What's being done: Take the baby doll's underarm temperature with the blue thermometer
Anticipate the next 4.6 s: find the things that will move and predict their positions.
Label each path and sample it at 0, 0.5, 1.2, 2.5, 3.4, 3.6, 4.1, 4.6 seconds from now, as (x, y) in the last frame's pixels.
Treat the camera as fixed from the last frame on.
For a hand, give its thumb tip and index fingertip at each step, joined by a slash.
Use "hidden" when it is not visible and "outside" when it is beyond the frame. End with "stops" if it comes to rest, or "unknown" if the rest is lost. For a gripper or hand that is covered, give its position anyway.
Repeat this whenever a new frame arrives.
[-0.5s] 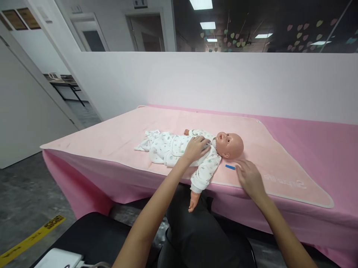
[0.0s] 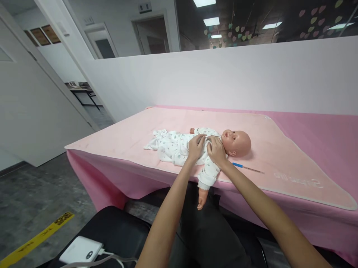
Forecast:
left hand: (204, 137)/(206, 137) (207, 142)/(209, 142) (207, 144)/(207, 145) (208, 142)/(210, 141) (210, 142)/(210, 142) (210, 143)/(210, 142) (208, 142)/(208, 144) (207, 144)/(207, 138)

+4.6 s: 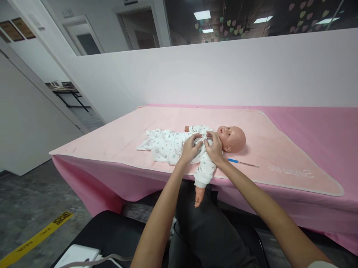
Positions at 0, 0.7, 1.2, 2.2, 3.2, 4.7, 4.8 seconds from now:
left hand: (201, 142)/(201, 136) (188, 144)/(193, 141) (189, 143)/(193, 142) (191, 143)/(193, 142) (189, 145)/(191, 145) (177, 146)/(180, 143) (176, 146)/(180, 142)
right hand: (207, 139)/(205, 133) (195, 142)/(192, 143) (195, 141)/(193, 143) (196, 141)/(193, 140) (194, 145)/(194, 145) (185, 148)/(184, 148) (185, 149)/(185, 147)

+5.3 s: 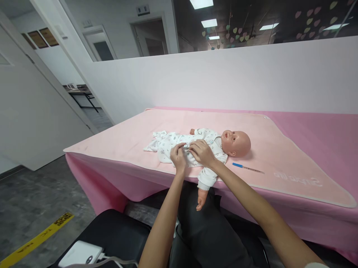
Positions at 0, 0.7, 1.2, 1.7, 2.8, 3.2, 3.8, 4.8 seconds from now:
left hand: (181, 148)/(186, 145) (189, 152)/(190, 149) (188, 151)/(189, 150) (189, 151)/(189, 148) (190, 150)/(192, 149) (188, 150)/(189, 149) (190, 153)/(188, 154) (188, 148)/(189, 148)
right hand: (190, 150)/(189, 151) (191, 148)/(190, 150) (191, 148)/(190, 150) (191, 149)/(190, 150) (192, 149)/(190, 150) (192, 148)/(190, 148) (193, 147)/(191, 148) (196, 146)/(195, 148)

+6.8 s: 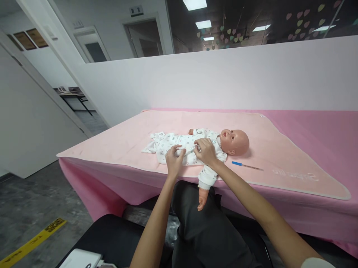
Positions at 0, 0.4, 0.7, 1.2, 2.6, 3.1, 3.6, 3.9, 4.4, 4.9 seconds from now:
blue-tipped thermometer: (247, 166) (247, 166) (245, 165) (253, 161) (235, 147) (229, 139) (223, 131) (217, 138) (221, 124) (229, 122)
left hand: (184, 150)/(182, 147) (184, 150)/(181, 147) (189, 151)/(186, 147) (175, 152)/(176, 150) (179, 150)/(180, 150) stops
right hand: (197, 147)/(194, 146) (207, 154)/(203, 157) (253, 166)/(250, 164) (262, 159)/(263, 161) (231, 141)/(238, 147) unknown

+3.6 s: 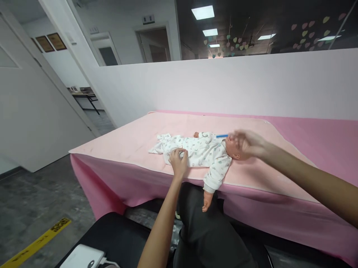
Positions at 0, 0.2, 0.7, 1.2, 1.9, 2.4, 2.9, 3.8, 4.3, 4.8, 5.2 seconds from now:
blue-tipped thermometer: (229, 135) (224, 142) (228, 128) (235, 126) (236, 134) (236, 140) (240, 154) (254, 167) (243, 167) stops
left hand: (185, 151)/(185, 152) (185, 151)/(186, 152) (185, 151)/(185, 152) (185, 151)/(185, 152) (184, 151)/(185, 152) (184, 151)/(185, 152) (184, 151)/(185, 152) (191, 146)/(194, 146) (217, 148)/(220, 147) (213, 146)/(215, 145) (214, 145)/(215, 145)
right hand: (232, 126)/(235, 133) (230, 131)/(228, 138) (225, 130)/(227, 134) (232, 132)/(231, 138) unknown

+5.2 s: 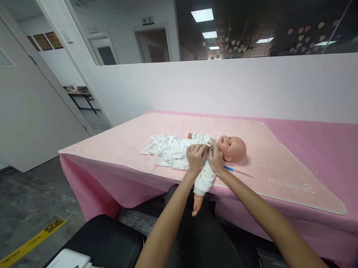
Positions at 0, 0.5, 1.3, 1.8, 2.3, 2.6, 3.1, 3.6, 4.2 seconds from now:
left hand: (207, 148)/(208, 147) (207, 148)/(208, 147) (195, 149)/(198, 149) (195, 151)/(197, 151) (196, 151)/(199, 150) (197, 151)/(200, 150) (197, 150)/(200, 151) (197, 150)/(200, 152) (187, 154)/(190, 155)
right hand: (210, 148)/(209, 139) (211, 148)/(210, 138) (214, 149)/(207, 145) (207, 152)/(201, 149) (203, 152)/(199, 152) stops

